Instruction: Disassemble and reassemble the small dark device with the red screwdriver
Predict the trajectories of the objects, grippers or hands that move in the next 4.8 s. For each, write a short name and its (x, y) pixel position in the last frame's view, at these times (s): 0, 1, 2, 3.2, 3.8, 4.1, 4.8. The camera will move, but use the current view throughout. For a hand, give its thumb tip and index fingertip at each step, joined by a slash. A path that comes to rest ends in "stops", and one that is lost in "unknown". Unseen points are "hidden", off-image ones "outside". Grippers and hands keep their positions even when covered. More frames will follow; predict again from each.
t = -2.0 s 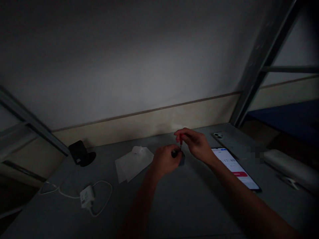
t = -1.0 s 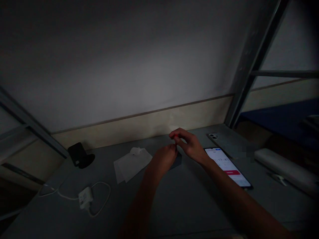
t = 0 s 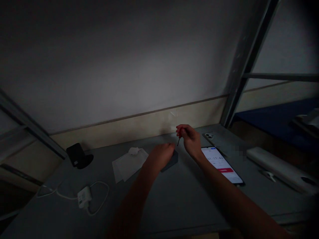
red screwdriver: (179, 136) (177, 138) (166, 145) (164, 148) stops
small dark device: (170, 161) (168, 161) (175, 168) (174, 167) (173, 166) (171, 166) (170, 165)
right hand: (182, 129)/(178, 128) (178, 131)/(174, 130) (165, 143)/(161, 141) (164, 146)/(160, 146) (164, 144)/(161, 143) (164, 146)/(160, 146) (163, 147)/(159, 145)

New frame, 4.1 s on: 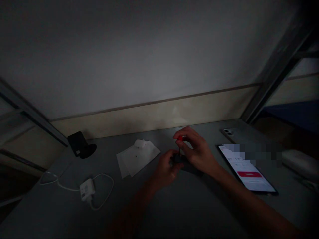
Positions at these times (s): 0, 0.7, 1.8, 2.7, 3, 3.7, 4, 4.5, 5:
red screwdriver: (180, 142) (180, 142) (180, 141) (184, 137) (186, 137) (221, 148) (209, 166) stops
small dark device: (187, 164) (186, 163) (187, 163) (188, 163) (188, 163) (188, 163) (187, 162) (181, 172) (185, 177)
left hand: (184, 163)/(181, 155) (182, 160)/(181, 155) (177, 153)/(181, 155) (179, 151)/(181, 155) (147, 148)/(149, 148) (140, 163)/(145, 161) (173, 166)/(171, 155) (171, 176)/(169, 163) (182, 191)/(175, 168)
right hand: (180, 141)/(175, 140) (179, 141)/(173, 139) (181, 140)/(174, 139) (184, 135)/(181, 132) (190, 134)/(186, 132) (222, 140)/(212, 137) (197, 164)/(199, 156) (196, 172)/(193, 160) (216, 171)/(207, 161)

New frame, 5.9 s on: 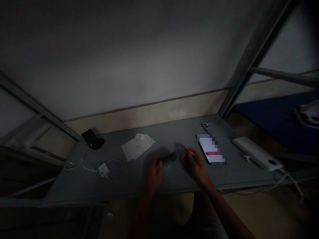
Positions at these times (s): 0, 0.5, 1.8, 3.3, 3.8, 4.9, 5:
red screwdriver: (188, 153) (189, 144) (179, 142) (175, 146) stops
small dark device: (167, 160) (168, 158) (170, 155) stops
left hand: (159, 163)/(160, 159) (171, 163)/(170, 154) (169, 159)/(173, 153) (168, 159)/(173, 152) (167, 161)/(173, 151) stops
right hand: (189, 153)/(185, 151) (191, 144)/(190, 141) (179, 141)/(179, 141) (174, 146)/(169, 145) (175, 146)/(169, 147) (176, 148)/(172, 147) (177, 147)/(172, 147)

